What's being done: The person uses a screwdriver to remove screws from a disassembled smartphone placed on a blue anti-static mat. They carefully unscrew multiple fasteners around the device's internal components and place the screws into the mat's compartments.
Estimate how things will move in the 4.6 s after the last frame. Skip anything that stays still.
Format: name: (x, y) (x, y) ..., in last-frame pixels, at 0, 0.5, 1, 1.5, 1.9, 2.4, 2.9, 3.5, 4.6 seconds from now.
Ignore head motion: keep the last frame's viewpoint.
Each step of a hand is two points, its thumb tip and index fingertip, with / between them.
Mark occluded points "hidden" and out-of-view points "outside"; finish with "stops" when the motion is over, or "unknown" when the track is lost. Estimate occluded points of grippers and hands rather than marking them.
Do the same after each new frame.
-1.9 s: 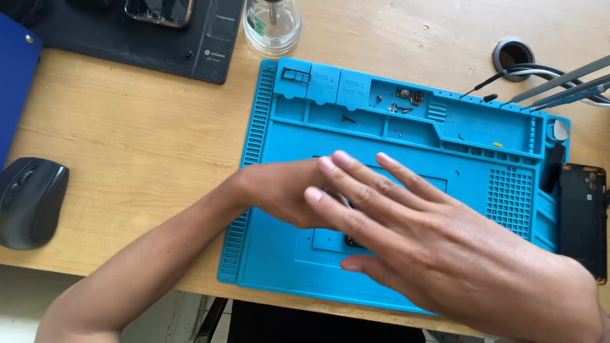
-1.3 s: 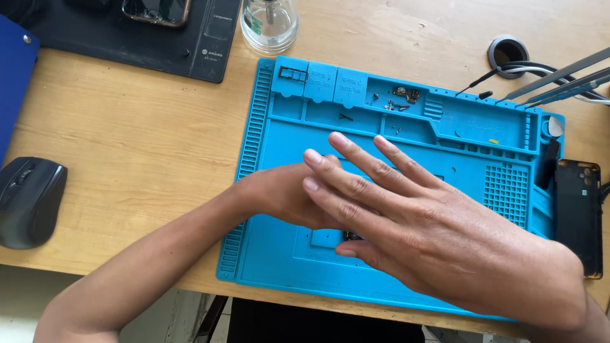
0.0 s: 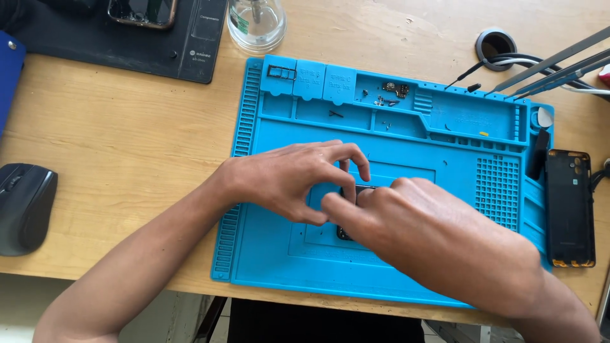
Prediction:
silver precision screwdriver: hidden hidden (376, 204) (537, 109) (530, 118) (482, 154) (398, 223) (379, 234) (374, 238)
left hand: (330, 221)/(347, 207) (346, 232)/(361, 218) (344, 214)/(341, 214) (388, 133)/(387, 129) (391, 120)/(390, 117) (385, 125)/(395, 121) (365, 238)/(378, 225) (355, 244)/(354, 244) (354, 249)/(374, 240)
right hand: (382, 220)/(366, 230) (355, 233)/(333, 193) (403, 220)/(395, 225) (528, 108)/(540, 91) (510, 120)/(532, 104) (477, 167)/(482, 148) (380, 233)/(387, 203) (359, 252)/(393, 216) (356, 251)/(385, 227)

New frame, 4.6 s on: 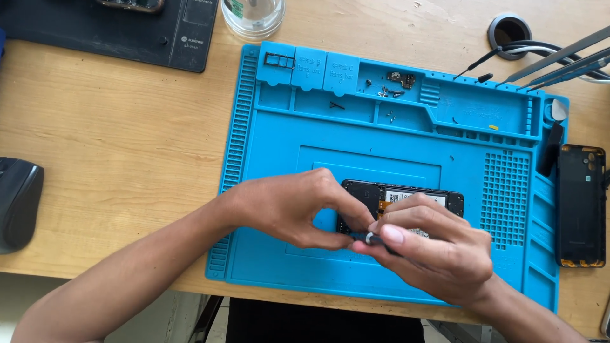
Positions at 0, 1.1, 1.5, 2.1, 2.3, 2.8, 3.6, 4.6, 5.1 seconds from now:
silver precision screwdriver: (376, 239) (379, 272) (368, 256) (373, 237) (374, 240) (379, 233) (376, 214) (383, 206) (412, 186)
left hand: (355, 251)/(376, 240) (356, 266)/(374, 255) (369, 266)/(351, 248) (364, 269)/(387, 243) (354, 256)/(377, 238) (328, 228)/(341, 204) (328, 214)/(343, 213) (334, 239)/(344, 231) (350, 231)/(351, 221)
right hand: (357, 252)/(388, 229) (373, 286)/(370, 262) (367, 270)/(380, 265) (373, 261)/(387, 238) (372, 259)/(393, 238) (370, 246)/(389, 227) (365, 236)/(396, 196) (373, 226)/(413, 186) (394, 204)/(459, 158)

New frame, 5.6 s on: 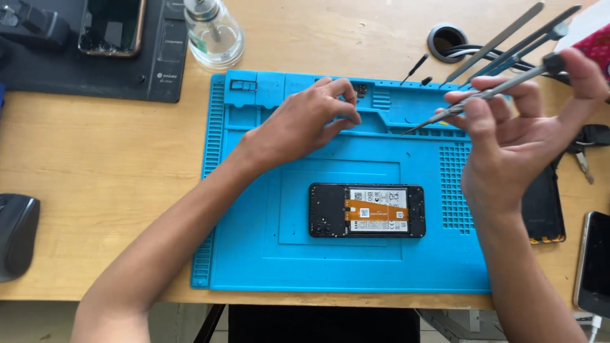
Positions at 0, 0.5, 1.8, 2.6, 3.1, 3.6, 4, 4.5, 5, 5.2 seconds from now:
silver precision screwdriver: (486, 94) (477, 97) (350, 211) (349, 209) (346, 213) (343, 215) (343, 218) (340, 219) stops
left hand: (355, 126)/(357, 125) (346, 124)/(359, 120) (322, 230)/(330, 208) (320, 192)/(331, 203) (323, 223)/(330, 206) (323, 227)/(329, 205) (327, 229)/(353, 222) (329, 235)/(330, 220) (336, 235)/(324, 214) (318, 227)/(359, 208)
right hand: (472, 92)/(561, 62) (459, 96)/(538, 66) (340, 231)/(367, 191) (334, 230)/(361, 196) (329, 233)/(356, 201) (327, 233)/(351, 203) (323, 234)/(351, 210) (330, 236)/(342, 211) (342, 226)/(344, 204) (362, 229)/(351, 217)

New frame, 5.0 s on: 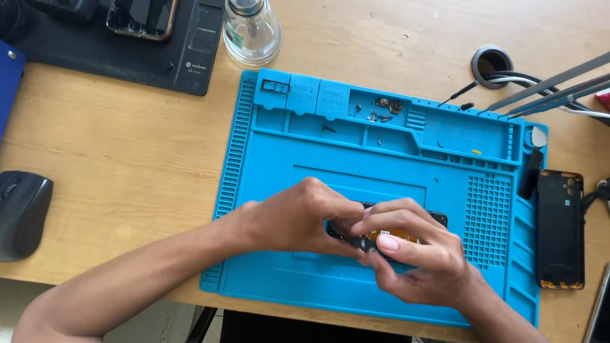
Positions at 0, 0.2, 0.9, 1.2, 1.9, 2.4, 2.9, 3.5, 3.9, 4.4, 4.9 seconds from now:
silver precision screwdriver: (369, 244) (369, 247) (372, 247) (369, 254) (369, 248) (368, 247) (420, 186) (456, 157) (516, 137) (435, 188) (380, 215)
left hand: (361, 263)/(351, 238) (344, 253)/(392, 242) (354, 252)/(386, 246) (360, 284)/(390, 249) (353, 251)/(381, 252) (345, 255)/(386, 235) (345, 201)/(368, 200) (369, 193)/(379, 187) (381, 134)/(387, 132) (364, 164)/(378, 161) (354, 231)/(362, 218)
right hand: (366, 252)/(383, 240) (393, 264)/(387, 253) (400, 256)/(391, 253) (399, 267)/(383, 262) (401, 254)/(378, 246) (362, 274)/(377, 246) (411, 205)/(456, 161) (453, 165)/(516, 128) (506, 141)/(596, 112) (418, 200)/(481, 173) (367, 227)/(406, 208)

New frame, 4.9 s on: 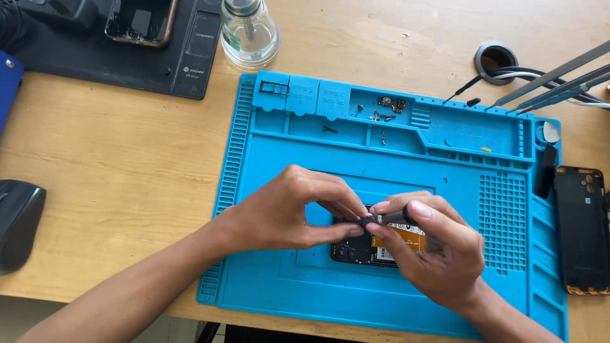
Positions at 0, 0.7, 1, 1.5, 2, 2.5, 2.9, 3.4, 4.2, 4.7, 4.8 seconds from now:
silver precision screwdriver: (387, 218) (382, 222) (372, 225) (374, 216) (373, 221) (370, 225) (371, 223) (373, 223) (378, 224) (390, 208) (386, 215)
left hand: (360, 236)/(368, 222) (350, 232)/(364, 221) (349, 230)/(378, 205) (359, 246)/(389, 213) (367, 243)/(359, 218) (371, 248)/(363, 213) (361, 242)/(362, 218) (374, 243)/(364, 221) (352, 230)/(344, 202) (333, 214)/(356, 208) (329, 214)/(366, 186)
right hand: (373, 232)/(415, 208) (361, 235)/(409, 215) (357, 236)/(395, 218) (374, 229)/(400, 209) (391, 236)/(391, 218) (388, 238)/(387, 223) (393, 238)/(392, 219) (366, 245)/(394, 222) (368, 239)/(401, 216) (378, 225)/(416, 198) (358, 264)/(414, 207)

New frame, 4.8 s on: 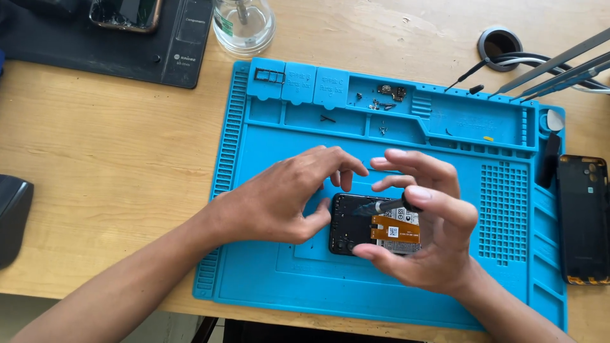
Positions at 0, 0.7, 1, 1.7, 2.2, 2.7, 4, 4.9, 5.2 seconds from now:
silver precision screwdriver: (386, 206) (411, 194) (414, 199) (413, 197) (408, 207) (399, 212) (375, 206) (374, 218) (381, 209)
left hand: (327, 205)/(365, 176) (333, 221)/(357, 208) (335, 219)/(354, 213) (335, 218)/(356, 209) (341, 219)/(358, 211) (348, 224)/(359, 215) (346, 223)/(360, 213) (352, 232)/(371, 209) (345, 222)/(365, 213)
right hand: (357, 256)/(414, 197) (390, 204)/(424, 167) (385, 206)/(420, 172) (384, 206)/(415, 170) (376, 213)/(424, 181) (366, 226)/(434, 212) (356, 221)/(393, 192) (364, 230)/(384, 218) (356, 231)/(385, 205)

